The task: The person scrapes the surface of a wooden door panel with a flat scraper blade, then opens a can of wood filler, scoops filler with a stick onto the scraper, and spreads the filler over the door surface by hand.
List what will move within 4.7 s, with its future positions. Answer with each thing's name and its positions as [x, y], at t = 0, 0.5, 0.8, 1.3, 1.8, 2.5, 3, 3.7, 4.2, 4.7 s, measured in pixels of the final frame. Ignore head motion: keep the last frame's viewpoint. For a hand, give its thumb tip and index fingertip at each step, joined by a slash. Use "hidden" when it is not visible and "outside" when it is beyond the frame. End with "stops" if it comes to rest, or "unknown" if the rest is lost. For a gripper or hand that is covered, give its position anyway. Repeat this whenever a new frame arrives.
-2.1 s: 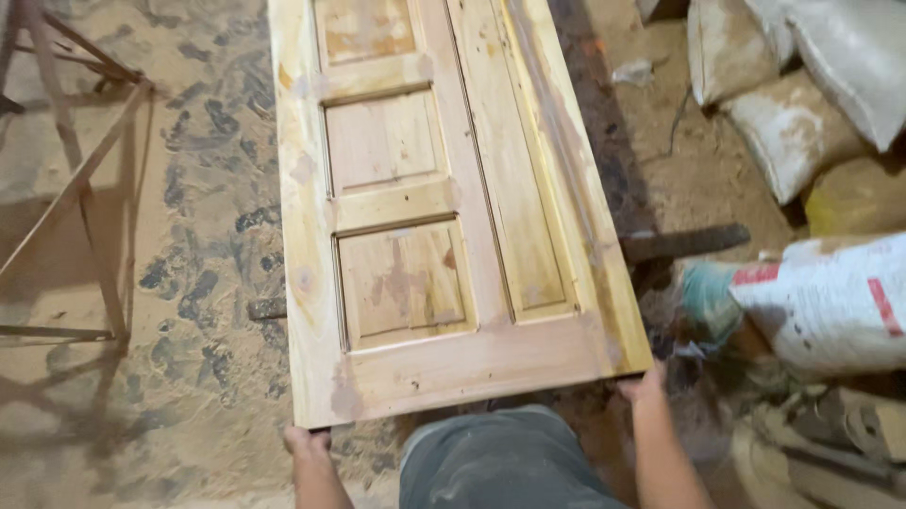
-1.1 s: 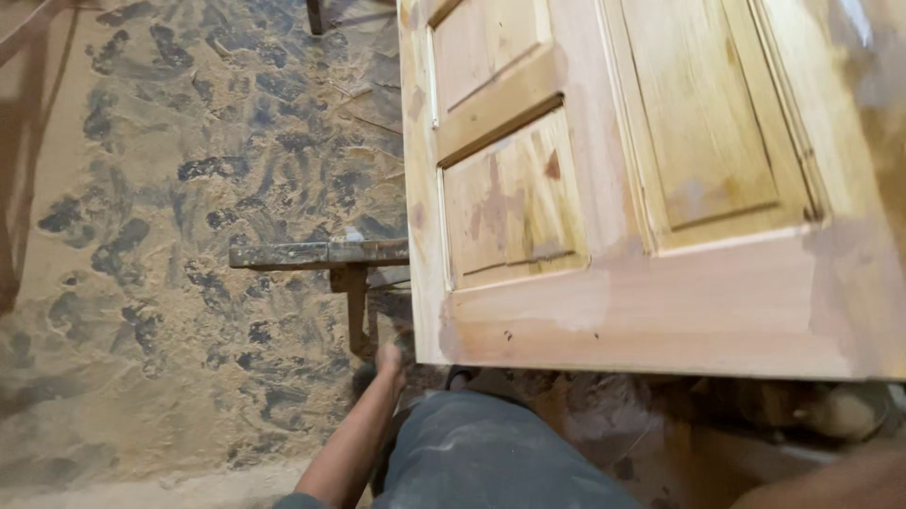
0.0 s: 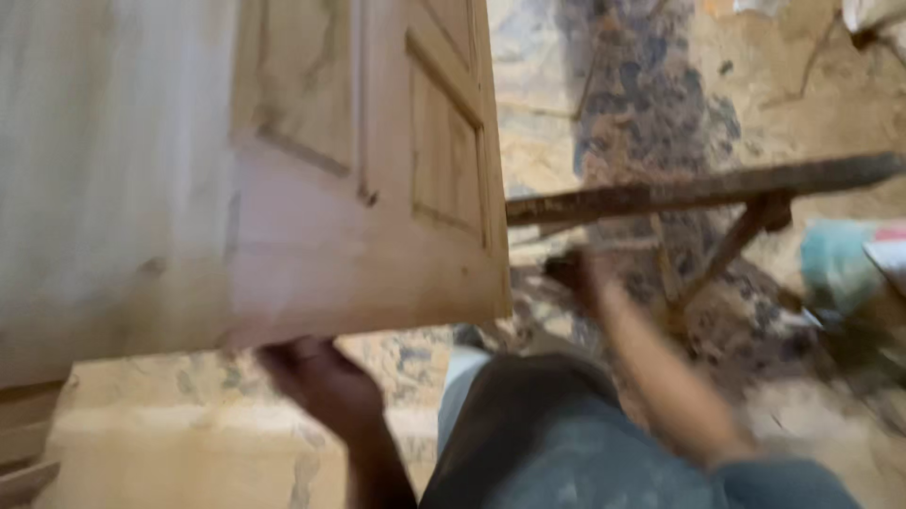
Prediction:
wooden panel door: [269, 156] [283, 138] [370, 147] [498, 132] [523, 162] [604, 132] stops
left hand: [301, 340]/[277, 318] [173, 354]/[201, 326] [242, 346]/[271, 317] [384, 336]/[410, 316] [411, 324]/[436, 297] [383, 348]/[414, 356] [301, 378]/[333, 372] [238, 350]/[264, 341] [157, 291]/[178, 287] [125, 243]/[141, 248]
right hand: [552, 237]/[541, 254] [469, 302]/[455, 307] [508, 319]/[501, 315] [630, 310]/[618, 303] [659, 303]/[648, 295] [689, 306]/[707, 307] [459, 286]/[458, 299] [304, 263]/[316, 278] [162, 231]/[183, 236] [124, 231]/[154, 217]

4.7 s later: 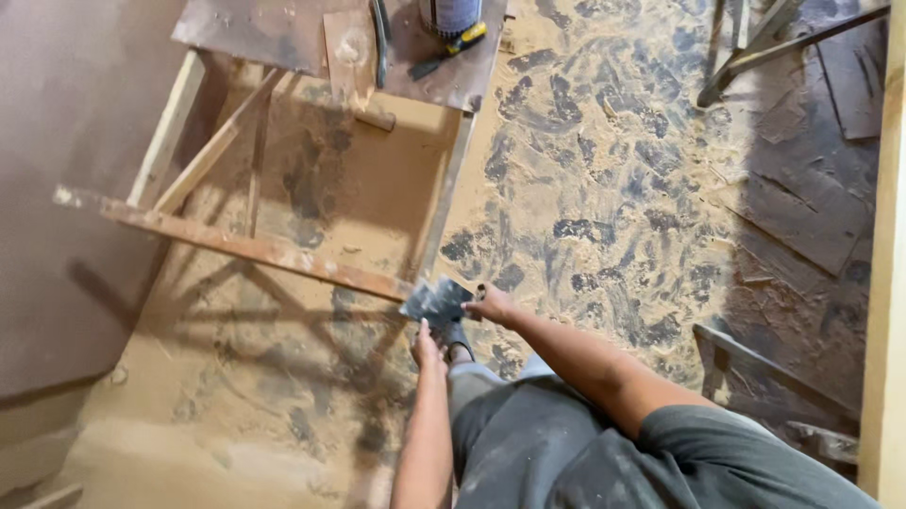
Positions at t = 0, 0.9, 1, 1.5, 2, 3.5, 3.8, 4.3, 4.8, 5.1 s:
flat metal scraper blade: [429, 304] [478, 302] [513, 302] [696, 428] outside [762, 496] [764, 496] [767, 496] [771, 496] [776, 482]
dark flat metal scraper blade: [446, 298] [579, 324] [624, 349] [769, 483] [788, 496] [783, 499] [779, 502] [770, 499] [770, 501] [758, 508]
left hand: [422, 307]/[430, 312] [464, 298]/[464, 285] [496, 297]/[503, 279] [677, 413]/[686, 407] outside [697, 485]/[753, 481] [704, 455]/[747, 439] [697, 475]/[741, 466] [723, 494]/[772, 487] [750, 493]/[796, 478]
right hand: [453, 305]/[476, 284] [591, 320]/[591, 309] [639, 348]/[637, 330] [801, 505]/[780, 488] outside/[781, 507] outside outside outside outside outside/[749, 499]

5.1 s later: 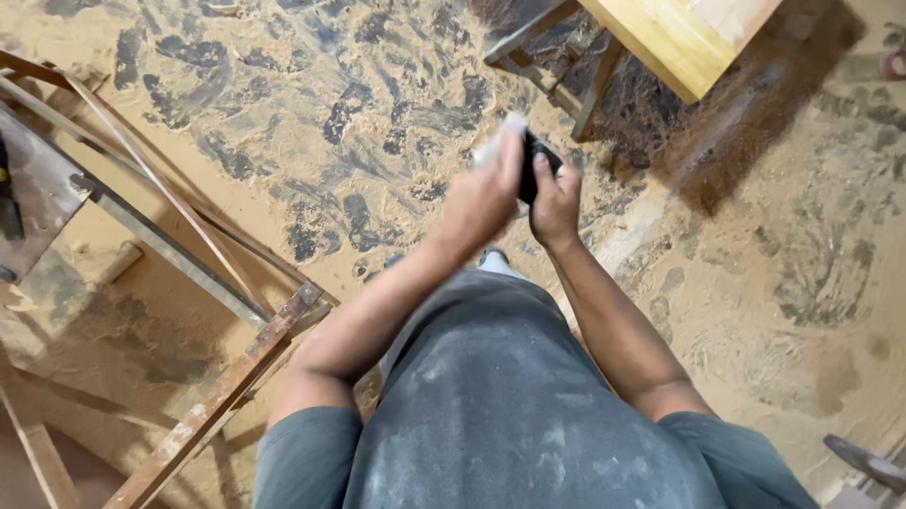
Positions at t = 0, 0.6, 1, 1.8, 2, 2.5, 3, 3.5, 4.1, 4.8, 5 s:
flat metal scraper blade: [495, 144] [520, 164] [512, 161] [497, 156] [478, 136] [402, 144] [429, 164] [413, 174] [426, 167] [422, 169] [416, 168]
dark flat metal scraper blade: [535, 160] [519, 133] [514, 165] [492, 133] [513, 150] [471, 173] [445, 229] [451, 252] [424, 237] [419, 236] [416, 234]
left hand: [500, 169]/[502, 123] [529, 198]/[538, 151] [469, 124]/[472, 84] [514, 184]/[514, 138] [494, 151]/[486, 124] [397, 124]/[406, 121] [432, 156]/[447, 164] [422, 151]/[444, 163] [430, 141]/[441, 154] [423, 143]/[427, 148] [416, 139]/[421, 147]
right hand: [538, 159]/[522, 164] [559, 144]/[544, 159] [541, 155]/[524, 159] [538, 131]/[515, 145] [525, 138]/[505, 156] [520, 165]/[501, 151] [464, 262]/[456, 218] [469, 265]/[449, 258] [455, 262]/[426, 236] [445, 250]/[421, 227] [444, 250]/[419, 226]

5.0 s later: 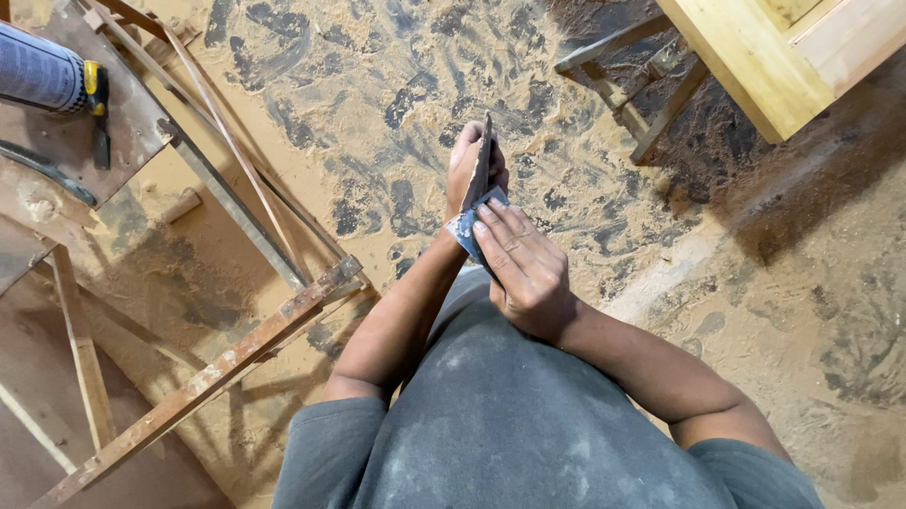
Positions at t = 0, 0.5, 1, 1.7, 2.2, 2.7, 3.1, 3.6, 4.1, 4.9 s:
flat metal scraper blade: [481, 164] [467, 161] [477, 159] [491, 152] [500, 203] [509, 185] [554, 204] [545, 205] [540, 182] [521, 187]
dark flat metal scraper blade: [476, 228] [473, 226] [482, 213] [488, 190] [503, 136] [635, 152] [605, 162] [591, 191] [535, 253] [587, 181]
left hand: [487, 136]/[490, 144] [466, 127]/[470, 132] [476, 129]/[488, 135] [479, 141]/[495, 147] [494, 168]/[506, 168] [496, 170]/[500, 158] [539, 192]/[534, 178] [529, 191]/[525, 178] [521, 175]/[515, 160] [510, 160]/[519, 163]
right hand: [499, 248]/[481, 220] [495, 244]/[478, 217] [509, 230]/[491, 202] [507, 209]/[491, 185] [533, 158]/[519, 132] [649, 125]/[627, 123] [621, 108]/[588, 148] [591, 147]/[570, 179] [555, 178]/[541, 203] [591, 139]/[612, 162]

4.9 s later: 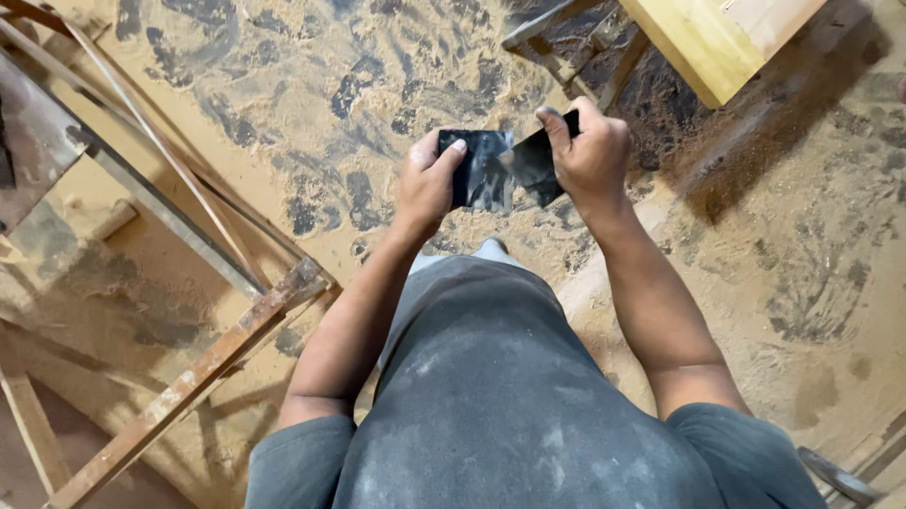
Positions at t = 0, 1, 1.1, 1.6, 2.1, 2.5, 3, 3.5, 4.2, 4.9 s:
flat metal scraper blade: [476, 170] [469, 139] [467, 138] [475, 139] [469, 144] [454, 142] [473, 173] [453, 179] [460, 152] [453, 170]
dark flat metal scraper blade: [541, 158] [532, 148] [517, 152] [524, 138] [507, 154] [530, 182] [514, 112] [480, 137] [515, 150] [538, 122]
left hand: [462, 143]/[471, 145] [436, 129]/[450, 117] [439, 130]/[452, 117] [451, 132]/[461, 112] [449, 134]/[456, 119] [425, 128]/[434, 125] [497, 168]/[494, 188] [463, 154]/[469, 169] [416, 111]/[432, 120] [427, 165]/[426, 154]
right hand: [541, 115]/[564, 138] [537, 98]/[541, 124] [539, 94]/[543, 118] [532, 86]/[538, 112] [521, 102]/[535, 114] [545, 123]/[538, 151] [557, 47]/[547, 89] [513, 76]/[504, 111] [517, 85]/[534, 111] [583, 101]/[561, 117]

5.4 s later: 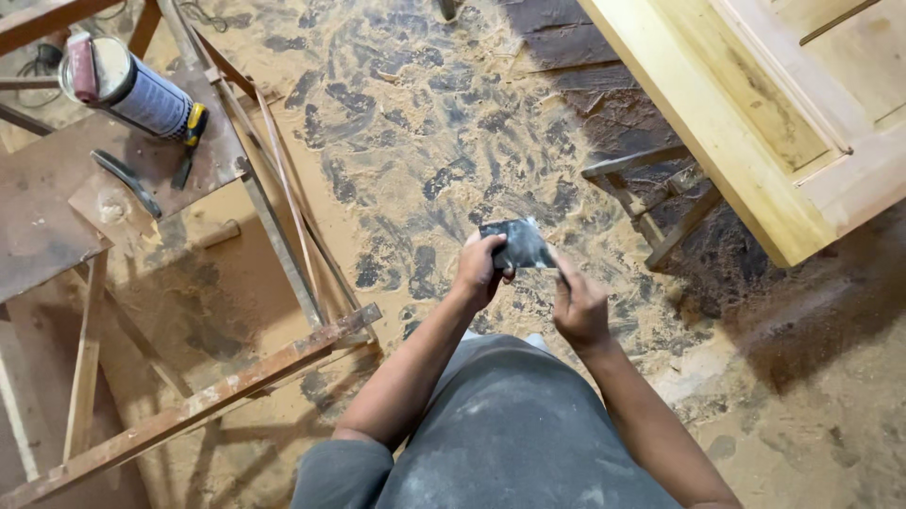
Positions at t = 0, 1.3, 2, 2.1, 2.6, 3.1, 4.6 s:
flat metal scraper blade: [515, 245] [562, 272] [543, 229] [512, 185] [473, 197] [494, 221] [258, 138]
dark flat metal scraper blade: [552, 262] [612, 258] [593, 297] [573, 298] [583, 256] [539, 233] [293, 133]
left hand: [501, 235]/[503, 230] [548, 257]/[562, 249] [524, 213]/[535, 193] [502, 190]/[508, 166] [476, 208]/[481, 190] [476, 220]/[487, 209] [263, 147]/[263, 141]
right hand: [561, 272]/[559, 252] [636, 221]/[611, 233] [599, 261]/[605, 261] [584, 267]/[589, 270] [608, 239]/[602, 247] [542, 213]/[546, 213] [296, 141]/[296, 144]

